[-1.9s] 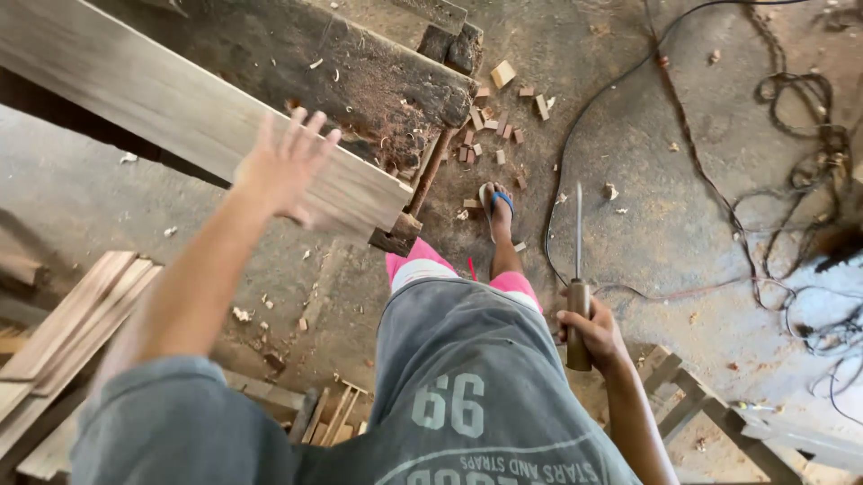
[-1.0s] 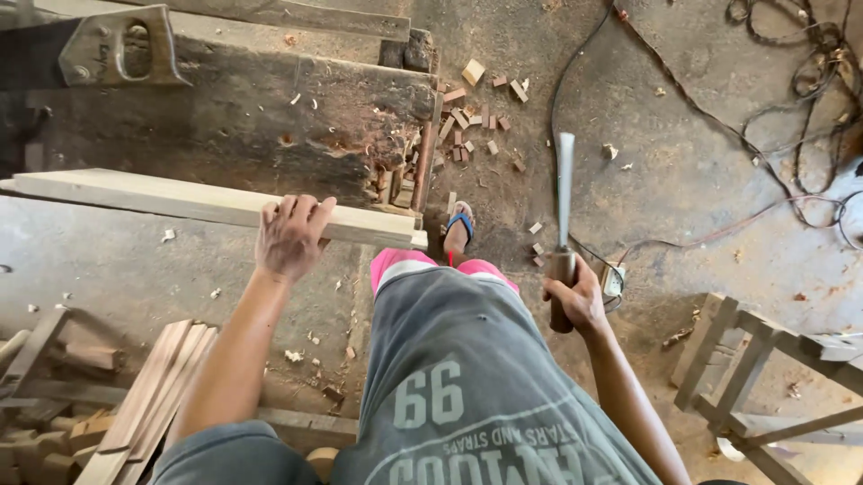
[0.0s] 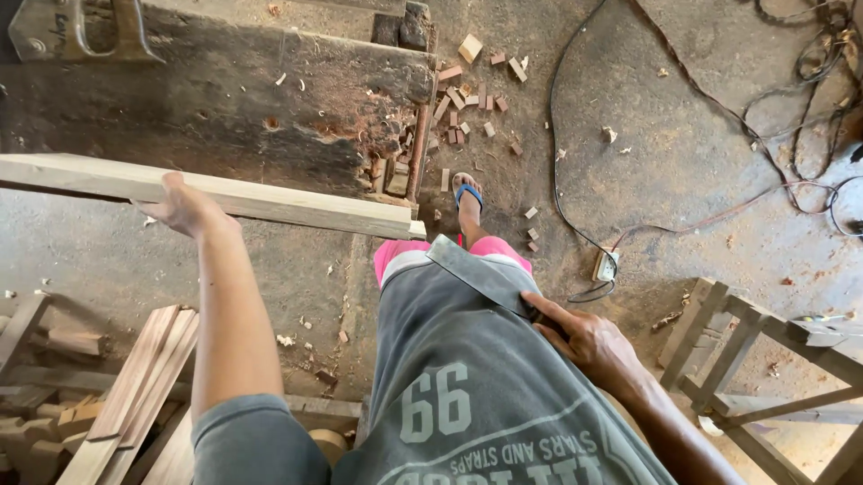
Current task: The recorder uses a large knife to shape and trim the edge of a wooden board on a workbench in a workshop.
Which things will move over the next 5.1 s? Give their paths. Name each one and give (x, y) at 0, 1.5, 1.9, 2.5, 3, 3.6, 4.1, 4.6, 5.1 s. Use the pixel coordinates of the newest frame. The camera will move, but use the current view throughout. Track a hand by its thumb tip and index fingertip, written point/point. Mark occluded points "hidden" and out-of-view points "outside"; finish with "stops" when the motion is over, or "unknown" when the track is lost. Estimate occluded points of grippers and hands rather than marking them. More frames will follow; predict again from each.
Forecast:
pale wooden board with tenon: (209, 193) (197, 193) (192, 185) (204, 188) (210, 189) (205, 190) (208, 185) stops
large chisel-like knife with wooden handle: (519, 299) (525, 270) (517, 259) (526, 289) (521, 289) (515, 282) (507, 276) (525, 290) (524, 292)
right hand: (537, 328)/(528, 290) (538, 292)/(526, 257) (530, 278)/(519, 248) (540, 314)/(531, 279) (538, 314)/(525, 278) (530, 305)/(519, 269) (520, 298)/(513, 266) (544, 311)/(527, 282) (545, 314)/(526, 284)

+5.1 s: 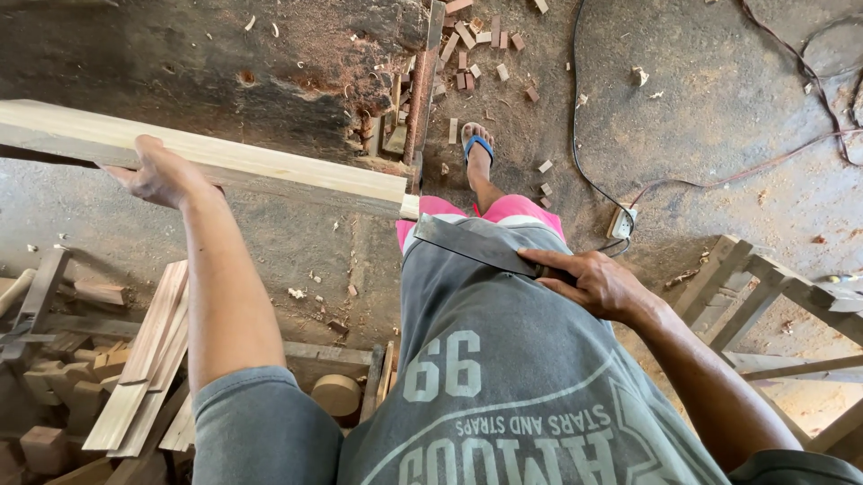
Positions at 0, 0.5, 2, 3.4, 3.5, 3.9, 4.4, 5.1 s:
pale wooden board with tenon: (186, 151) (204, 131) (444, 163) (442, 161) (444, 157) (441, 166) (452, 163) (464, 172)
large chisel-like knife with wooden handle: (519, 260) (591, 245) (564, 258) (572, 264) (571, 263) (607, 265) (568, 264) (563, 260)
left hand: (155, 143)/(95, 162) (204, 104)/(136, 82) (487, 192)/(546, 152) (485, 195)/(545, 157) (486, 195)/(546, 158) (482, 198)/(542, 166) (487, 201)/(543, 162) (486, 202)/(544, 159)
right hand: (541, 284)/(522, 252) (568, 272)/(585, 252) (554, 250)/(590, 233) (563, 258)/(593, 238) (562, 258)/(593, 237) (609, 252)/(628, 247) (562, 253)/(590, 237) (553, 252)/(584, 239)

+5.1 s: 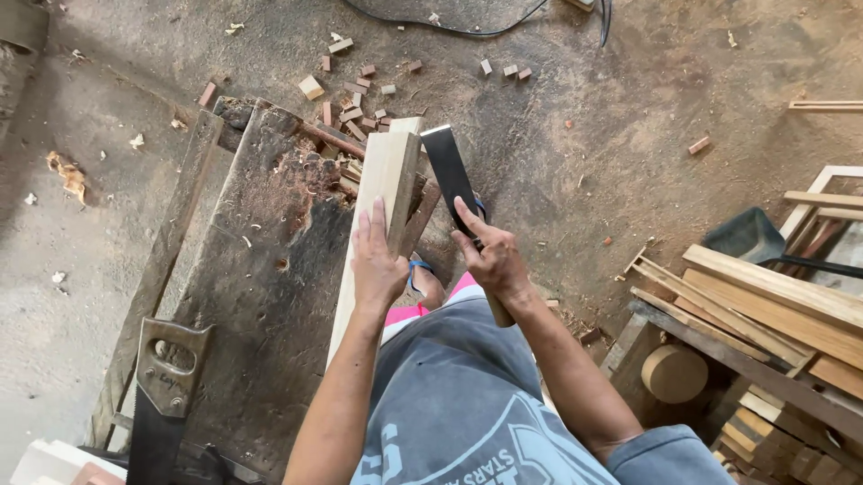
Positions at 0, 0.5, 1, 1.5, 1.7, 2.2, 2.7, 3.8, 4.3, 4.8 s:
pale wooden board with tenon: (356, 276) (353, 280) (348, 281) (346, 281) (344, 281) (345, 286) (346, 291) (333, 327) (309, 383) (322, 381)
large chisel-like knife with wooden handle: (469, 226) (470, 191) (485, 226) (481, 220) (479, 204) (489, 224) (517, 188) (577, 172) (525, 166) (484, 172)
left hand: (397, 259)/(377, 199) (397, 261)/(381, 202) (399, 261)/(384, 200) (397, 258)/(383, 200) (395, 259)/(381, 201) (394, 257)/(384, 205) (392, 259)/(389, 206) (380, 271)/(373, 224) (362, 334)/(334, 330) (365, 337)/(347, 339)
right hand: (455, 234)/(459, 196) (452, 201)/(459, 167) (475, 235)/(471, 195) (470, 230)/(468, 191) (466, 209)/(472, 172) (477, 234)/(473, 193) (495, 193)/(500, 159) (572, 186)/(569, 137) (518, 202)/(478, 175) (491, 215)/(456, 200)

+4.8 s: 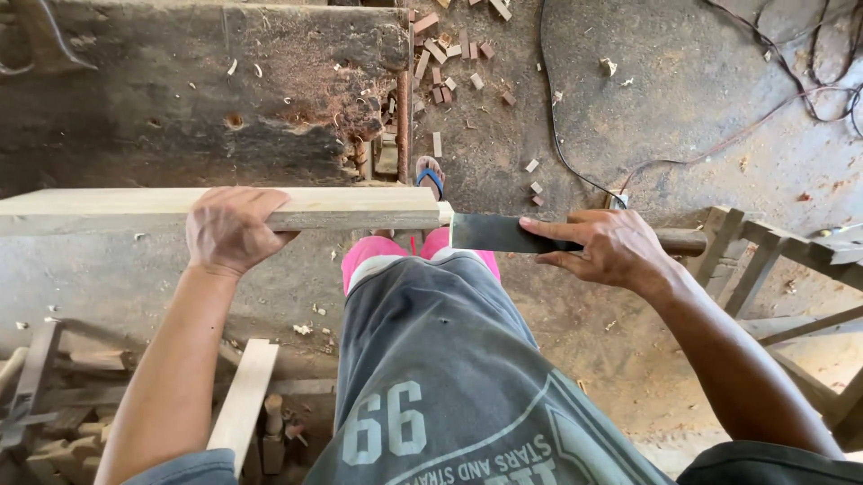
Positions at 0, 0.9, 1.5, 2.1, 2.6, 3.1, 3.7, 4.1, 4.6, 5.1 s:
pale wooden board with tenon: (216, 209) (214, 201) (234, 214) (234, 204) (234, 201) (258, 171) (261, 187) (266, 194) stops
large chisel-like knife with wooden handle: (573, 237) (551, 316) (488, 345) (491, 344) (508, 336) (599, 287) (610, 134) (610, 124) (609, 114) (610, 108)
left hand: (308, 221)/(287, 203) (323, 218)/(302, 184) (459, 246)/(413, 203) (454, 235)/(420, 199) (440, 205)/(427, 194) (355, 172)/(348, 150) (342, 184)/(313, 164) (344, 189)/(320, 174) (346, 188)/(324, 174) (347, 189)/(328, 173)
right hand: (539, 265)/(525, 226) (543, 291)/(539, 250) (482, 310)/(477, 276) (481, 302)/(481, 272) (491, 276)/(485, 292) (601, 267)/(607, 233) (572, 163)/(557, 127) (578, 155)/(558, 123) (575, 147)/(554, 118) (574, 141)/(551, 115)

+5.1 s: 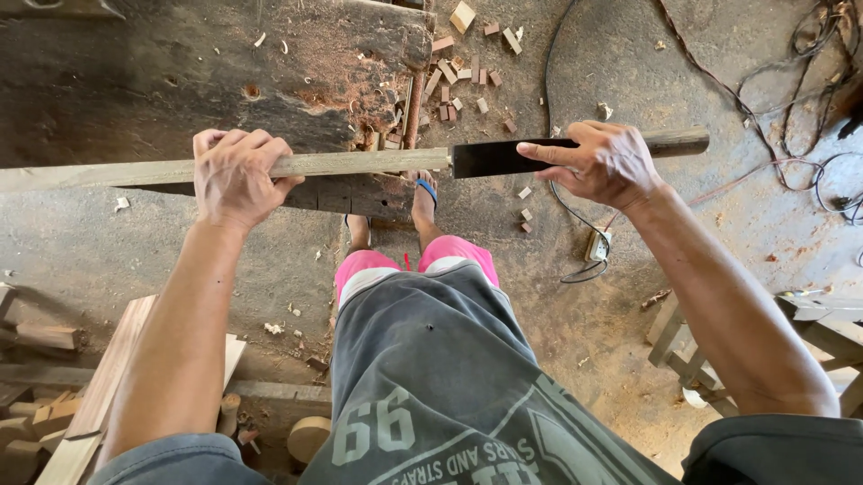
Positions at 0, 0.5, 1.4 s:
pale wooden board with tenon: (213, 171) (212, 170) (245, 179)
large chisel-like knife with wooden handle: (577, 152) (584, 141) (495, 334)
left hand: (303, 179)/(285, 157) (302, 179)/(285, 163) (450, 207)/(421, 189)
right hand: (539, 177)/(520, 147) (555, 178)/(557, 130) (488, 289)/(486, 257)

